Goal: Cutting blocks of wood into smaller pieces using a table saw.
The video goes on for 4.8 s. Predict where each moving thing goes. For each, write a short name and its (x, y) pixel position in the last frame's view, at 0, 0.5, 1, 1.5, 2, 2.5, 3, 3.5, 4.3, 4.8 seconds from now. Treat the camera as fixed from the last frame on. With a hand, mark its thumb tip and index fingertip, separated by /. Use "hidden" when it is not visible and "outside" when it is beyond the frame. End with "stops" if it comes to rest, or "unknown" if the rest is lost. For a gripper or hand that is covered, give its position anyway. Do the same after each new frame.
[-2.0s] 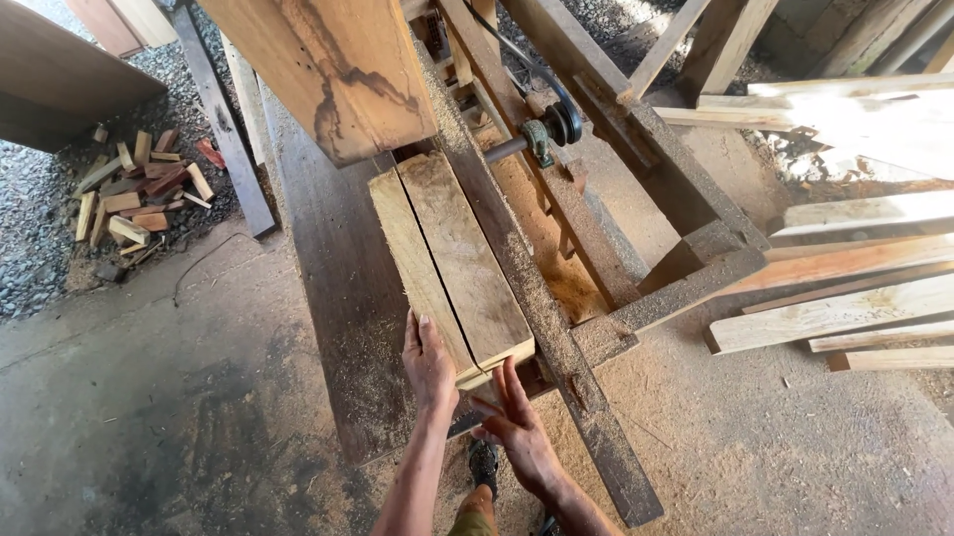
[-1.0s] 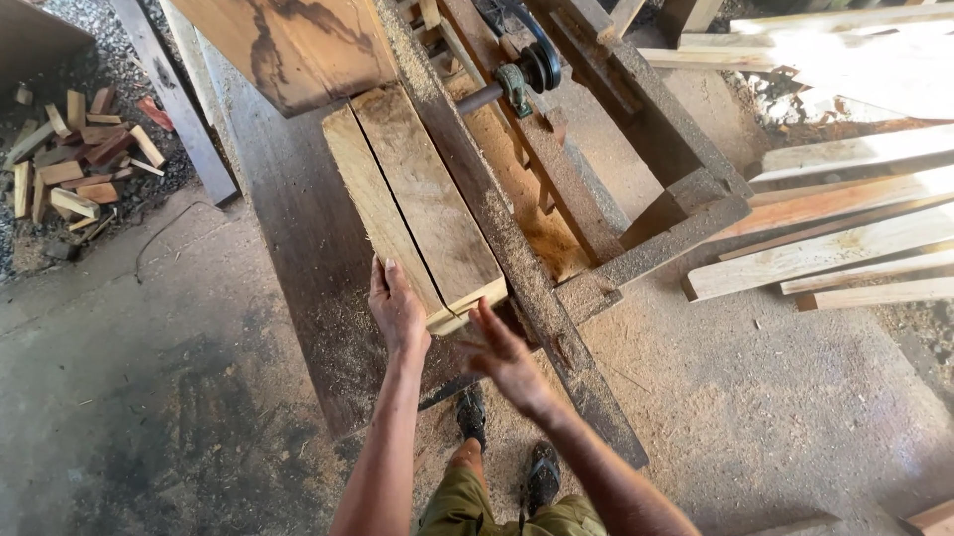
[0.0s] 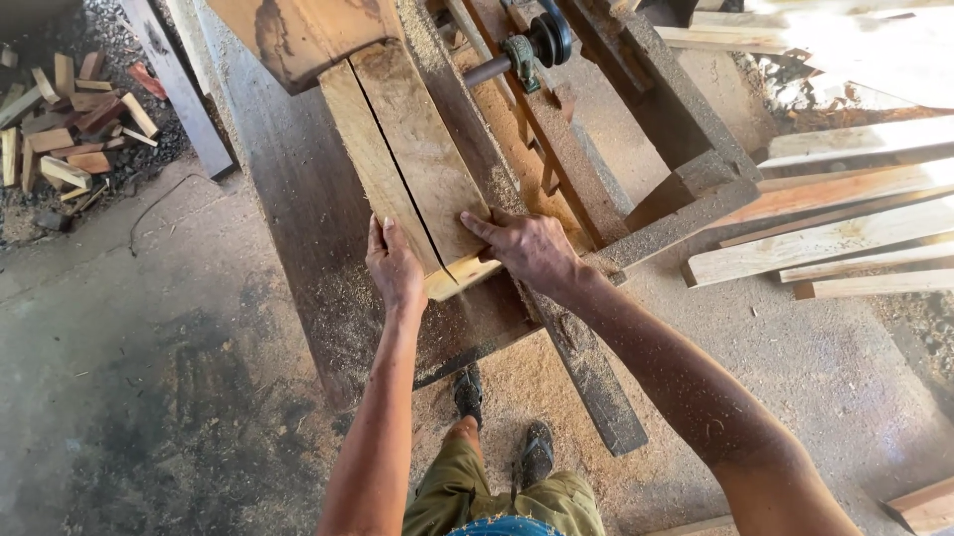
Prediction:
thick wooden block with a saw cut: (408, 170) (402, 171) (397, 161) (397, 151) (395, 149) (393, 149) (396, 149) (392, 147) (388, 135) (385, 128)
left hand: (388, 221)/(390, 205) (382, 216)/(374, 205) (381, 212)/(365, 203) (381, 206)/(366, 194) (377, 201)/(373, 187) (376, 194)/(360, 184) (374, 191)/(355, 184) (373, 188)/(355, 178) (372, 179)/(366, 168) (368, 173)/(363, 162)
right hand: (485, 248)/(462, 217) (477, 245)/(456, 215) (474, 237)/(453, 208) (468, 240)/(451, 200) (469, 230)/(449, 197) (470, 218)/(447, 186) (472, 211)/(447, 184) (469, 208)/(444, 186) (467, 195)/(440, 172) (466, 186)/(436, 172)

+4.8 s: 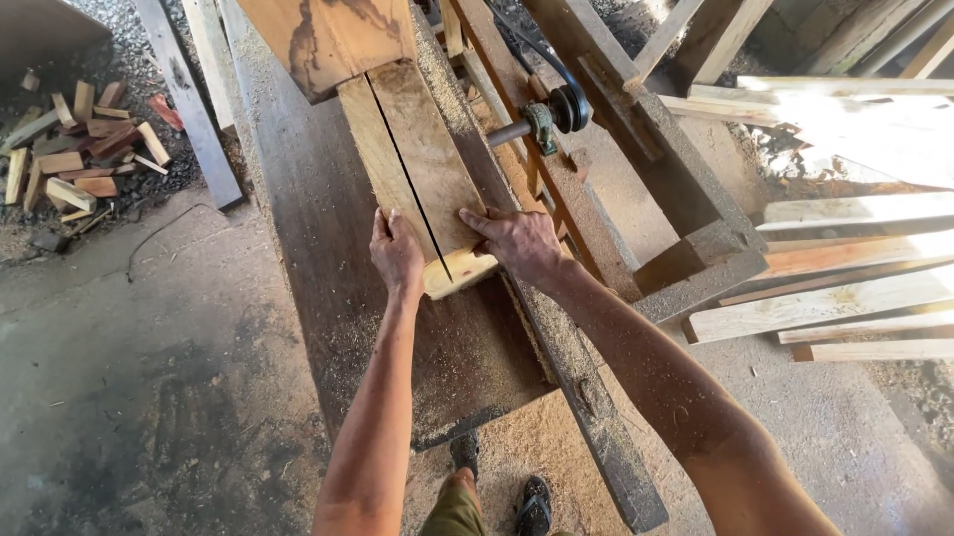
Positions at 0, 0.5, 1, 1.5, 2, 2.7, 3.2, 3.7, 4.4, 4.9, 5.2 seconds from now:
thick wooden block with a saw cut: (414, 176) (419, 168) (428, 165) (421, 161) (419, 160) (414, 152) (413, 151) (413, 150) (408, 144) stops
left hand: (394, 216)/(389, 205) (394, 209)/(394, 199) (394, 200)/(398, 200) (391, 198)/(403, 200) (390, 192)/(400, 192) (386, 181)/(400, 189) (384, 179)/(400, 184) (385, 175)/(403, 184) (381, 169)/(401, 182) (379, 166)/(395, 175) (382, 166)/(403, 182)
right hand: (489, 233)/(461, 219) (481, 226)/(461, 210) (485, 228)/(463, 208) (487, 215)/(461, 203) (484, 214)/(459, 202) (491, 200)/(457, 183) (488, 200)/(454, 181) (486, 201)/(455, 180) (478, 190)/(449, 177) (474, 190)/(451, 172) (469, 197)/(451, 172)

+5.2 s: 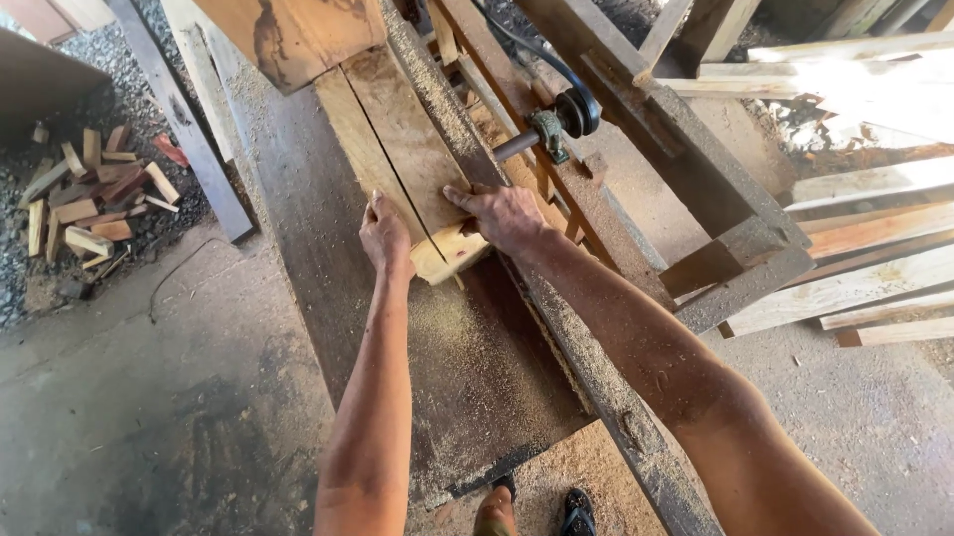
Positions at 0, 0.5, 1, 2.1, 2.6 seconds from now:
thick wooden block with a saw cut: (400, 164) (397, 159) (396, 156) (388, 143) (382, 154)
left hand: (374, 196)/(397, 210) (372, 191)/(388, 198) (371, 188)/(382, 189) (360, 167)/(374, 172) (331, 209)/(339, 215)
right hand: (466, 220)/(446, 195) (466, 212)/(445, 193) (473, 195)/(444, 183) (469, 185)/(436, 174) (455, 177)/(437, 141)

